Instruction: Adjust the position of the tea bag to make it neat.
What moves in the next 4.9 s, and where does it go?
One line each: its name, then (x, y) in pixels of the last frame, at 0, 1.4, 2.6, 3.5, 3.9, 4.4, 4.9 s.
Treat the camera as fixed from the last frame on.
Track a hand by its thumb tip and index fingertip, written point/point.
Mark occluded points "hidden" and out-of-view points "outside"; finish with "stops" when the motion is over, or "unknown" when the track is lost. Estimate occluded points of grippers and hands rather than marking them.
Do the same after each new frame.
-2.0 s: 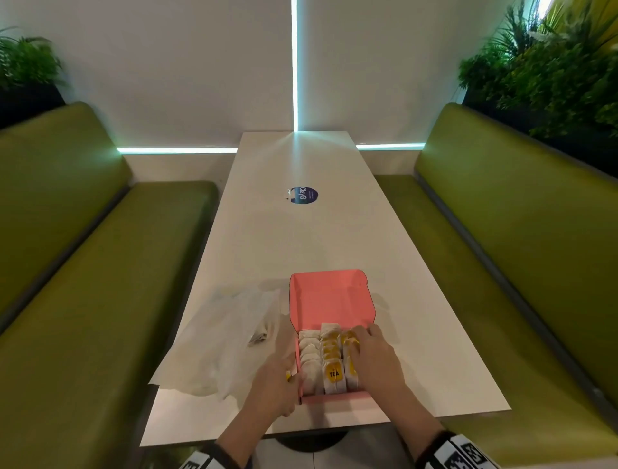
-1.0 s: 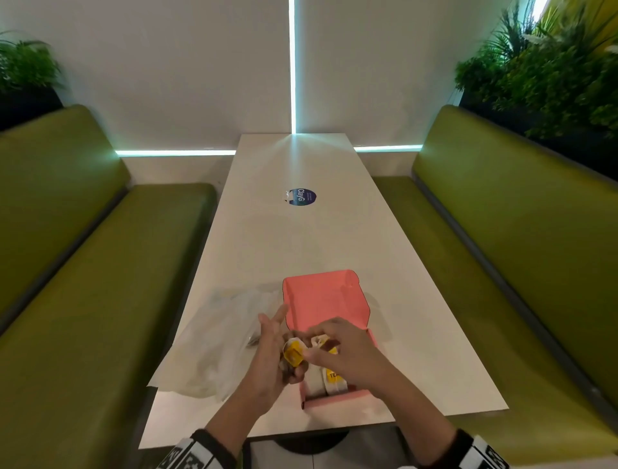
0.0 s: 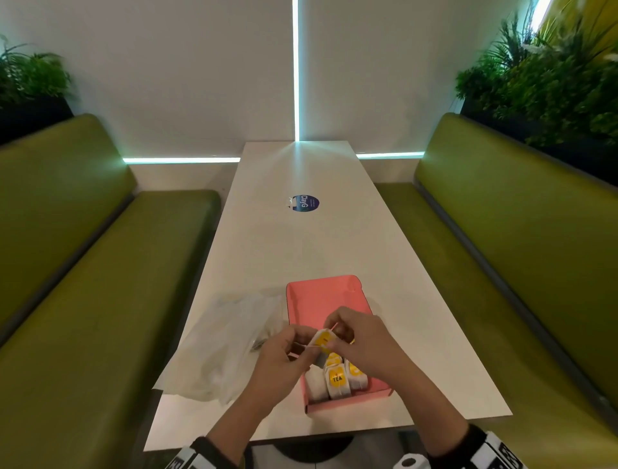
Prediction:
tea bag with yellow tag: (323, 344) (329, 329) (335, 320) (339, 314) (338, 316) (335, 313) (332, 312)
left hand: (318, 346)/(321, 337) (318, 337)/(316, 327) (332, 348)/(327, 347) (316, 329)/(320, 317) (325, 333)/(321, 323) (320, 327)/(307, 332) (314, 323)/(309, 320)
right hand: (325, 337)/(323, 330) (331, 321)/(337, 325) (334, 307)/(336, 314) (329, 319)/(332, 311) stops

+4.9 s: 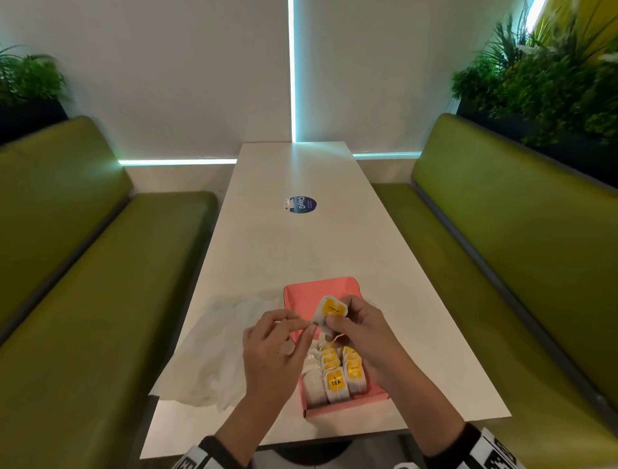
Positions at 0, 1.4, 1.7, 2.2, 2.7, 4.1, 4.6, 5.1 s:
tea bag with yellow tag: (330, 315) (328, 321) (339, 343) (363, 380) (354, 381) hidden (349, 381) (349, 381)
left hand: (312, 327)/(307, 324) (328, 335)/(321, 308) (340, 356)/(338, 344) (340, 370)/(346, 361) (349, 378)/(345, 357) (312, 399)/(317, 375) (311, 399)/(314, 369) (315, 392)/(312, 359)
right hand: (326, 321)/(328, 316) (325, 327)/(329, 324) (330, 350)/(337, 340) (367, 378)/(363, 377) (354, 367)/(350, 343) (337, 368)/(331, 357) (351, 349)/(347, 336) (352, 363)/(349, 348)

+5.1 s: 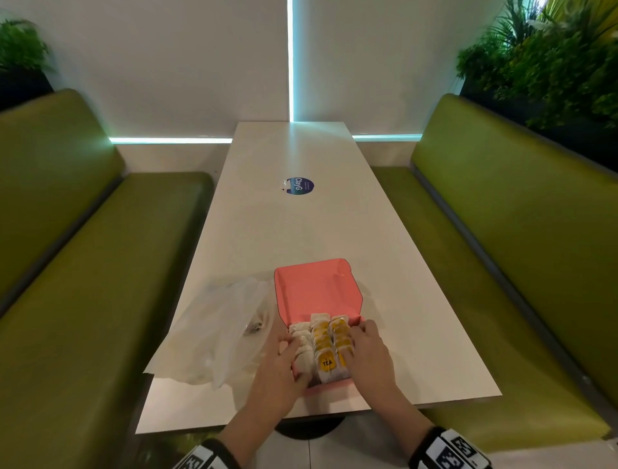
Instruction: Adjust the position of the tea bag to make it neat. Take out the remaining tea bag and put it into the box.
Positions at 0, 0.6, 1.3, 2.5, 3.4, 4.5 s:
translucent white plastic bag: (214, 332) (214, 332) (223, 350) (214, 358) (220, 336) (220, 336)
small bunch of tea bags: hidden hidden (217, 322) (209, 352) (322, 289) (292, 326)
left hand: (309, 371)/(307, 339) (300, 355)/(298, 328) (188, 341)/(183, 326) (186, 355)/(194, 326) (261, 299)/(272, 289) (284, 286)/(312, 306)
right hand: (347, 343)/(344, 328) (339, 337)/(345, 327) (248, 336)/(244, 329) (211, 348)/(206, 349) (324, 292)/(342, 282) (297, 320)/(302, 312)

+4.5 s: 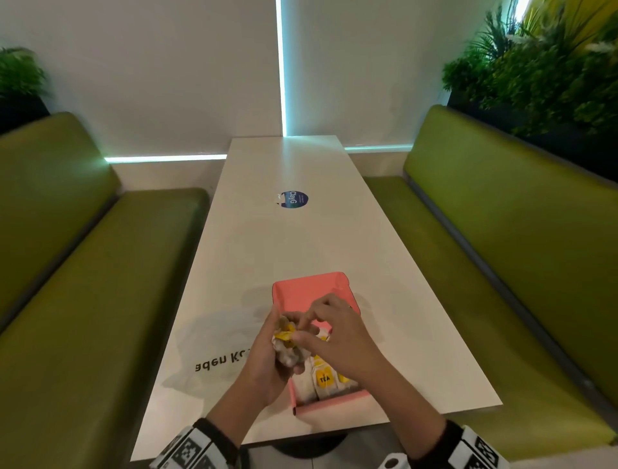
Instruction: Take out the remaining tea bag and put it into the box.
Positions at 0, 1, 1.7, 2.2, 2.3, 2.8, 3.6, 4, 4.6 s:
small bunch of tea bags: (288, 343) (288, 347) (269, 350) (289, 351) (289, 348) (285, 346) (293, 353) (294, 359) (288, 340)
tea bag with yellow tag: hidden (294, 347) (320, 357) (318, 342) (319, 342) (321, 321) (325, 315) (323, 310) (313, 313)
left hand: (279, 302)/(308, 322) (284, 310)/(307, 330) (280, 315)/(285, 338) (320, 339)/(317, 340) (316, 336)/(313, 341) (309, 337)/(306, 328) (319, 341)/(319, 344) (319, 348)/(326, 331) (316, 328)/(315, 327)
right hand: (292, 337)/(297, 329) (293, 338)/(299, 332) (325, 346)/(326, 344) (317, 329)/(321, 328) (320, 320)/(323, 319) (324, 325)/(327, 322) (326, 315)/(325, 313) (325, 310)/(322, 306) (315, 314)/(318, 308)

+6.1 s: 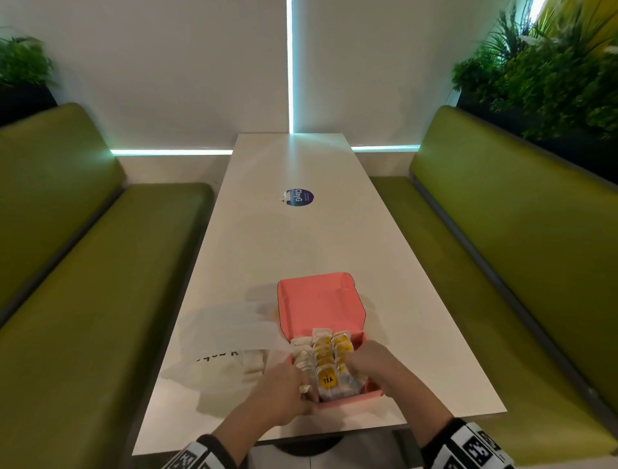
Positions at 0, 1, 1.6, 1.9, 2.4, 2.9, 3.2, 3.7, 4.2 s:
small bunch of tea bags: (305, 389) (305, 388) (305, 385) (325, 365) hidden hidden hidden hidden hidden
tea bag with yellow tag: (349, 372) (348, 367) (352, 361) (367, 356) (365, 364) (366, 366) (362, 377) (353, 383) (349, 377)
left hand: (320, 406)/(319, 384) (321, 405)/(321, 393) (318, 403)/(317, 391) (329, 365)/(330, 356) (337, 368)/(336, 350) (335, 376)/(334, 361) (330, 371)/(328, 369) (325, 365)/(324, 355) (329, 357)/(329, 348)
right hand: (351, 362)/(349, 364) (345, 360)/(341, 356) (356, 352)/(356, 355) (356, 356)/(365, 359) (365, 365)/(366, 368) (363, 368)/(366, 373) (354, 380)/(352, 383) (351, 379)/(343, 383) (353, 372)/(343, 367)

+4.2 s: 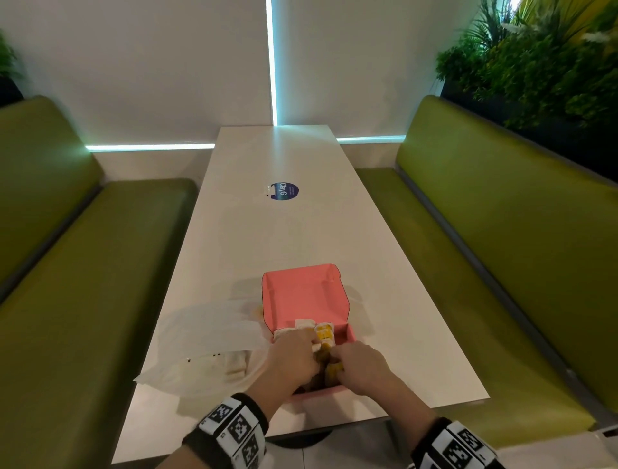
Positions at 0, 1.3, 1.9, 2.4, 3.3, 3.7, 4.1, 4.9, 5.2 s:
small bunch of tea bags: hidden (289, 385) (285, 386) (285, 389) (286, 389) (280, 354) (284, 341) (273, 342) (276, 341)
tea bag with yellow tag: hidden hidden hidden hidden hidden (277, 374) (282, 369) (303, 339) (302, 341)
left hand: (314, 353)/(314, 344) (306, 396)/(306, 376) (308, 398)/(292, 373) (305, 401)/(296, 390) (304, 396)/(309, 386) (268, 315)/(292, 338) (271, 309)/(300, 337) (304, 344)/(304, 322) (305, 342)/(302, 345)
right hand: (339, 366)/(329, 362) (330, 356)/(322, 352) (305, 379)/(311, 370) (333, 359)/(336, 349) (320, 354)/(325, 341) (297, 347)/(298, 337) (285, 363)/(295, 354) (303, 347)/(315, 344) (302, 355)/(307, 314)

